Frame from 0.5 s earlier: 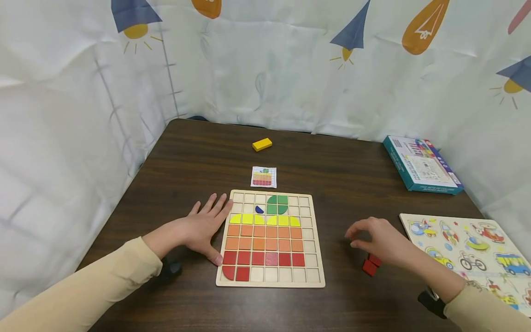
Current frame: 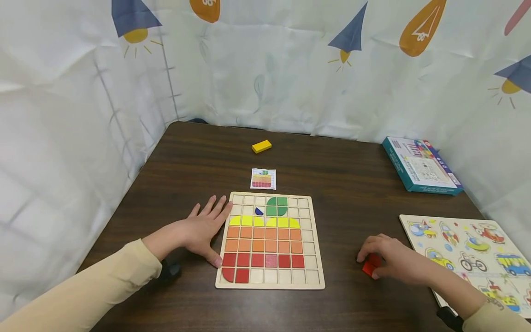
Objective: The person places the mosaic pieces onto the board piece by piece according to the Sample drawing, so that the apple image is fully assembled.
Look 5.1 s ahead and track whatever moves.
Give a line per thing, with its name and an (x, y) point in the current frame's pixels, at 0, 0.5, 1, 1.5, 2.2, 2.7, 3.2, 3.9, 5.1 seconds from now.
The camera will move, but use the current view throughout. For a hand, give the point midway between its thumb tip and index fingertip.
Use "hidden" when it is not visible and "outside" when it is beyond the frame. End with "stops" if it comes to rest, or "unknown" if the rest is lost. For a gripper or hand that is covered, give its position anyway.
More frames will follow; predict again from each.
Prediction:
red square mosaic tile: (368, 268) (363, 264) (332, 252) (274, 263) (256, 275) stops
red square mosaic tile: (374, 261) (374, 261) (374, 261) (374, 261) (374, 261) (374, 261) (374, 260) (374, 259) (315, 250)
right hand: (359, 275) (356, 270) (327, 257) (268, 265) (248, 276) (255, 269) (310, 246) (367, 263) (310, 255)

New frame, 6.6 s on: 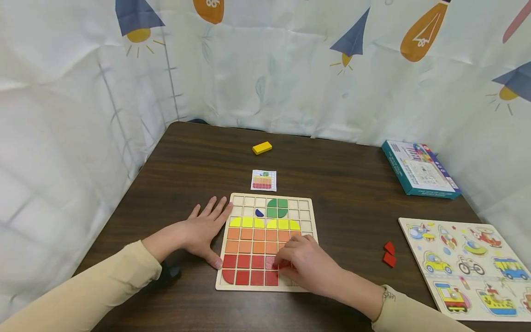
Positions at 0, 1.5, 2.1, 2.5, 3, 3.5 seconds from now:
red square mosaic tile: (389, 260) (388, 261) (371, 261) (313, 262) (286, 276) (285, 278)
right hand: (271, 274) (380, 267) (362, 268) (305, 268) (277, 279) (279, 278)

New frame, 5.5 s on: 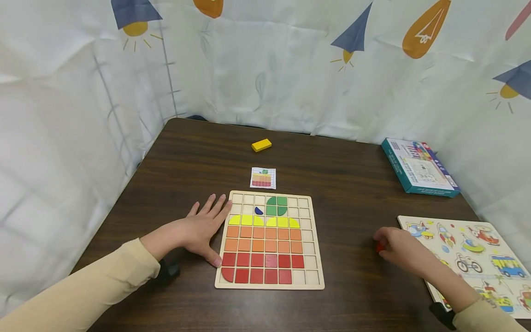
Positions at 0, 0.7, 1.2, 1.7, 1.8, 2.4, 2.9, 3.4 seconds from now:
red quarter-circle mosaic tile: (380, 246) (325, 229) (325, 228) (326, 232) (326, 230) (314, 240) (296, 263) hidden
right hand: (373, 249) (322, 235) (318, 234) (320, 236) (320, 236) (305, 246) (291, 266) unknown

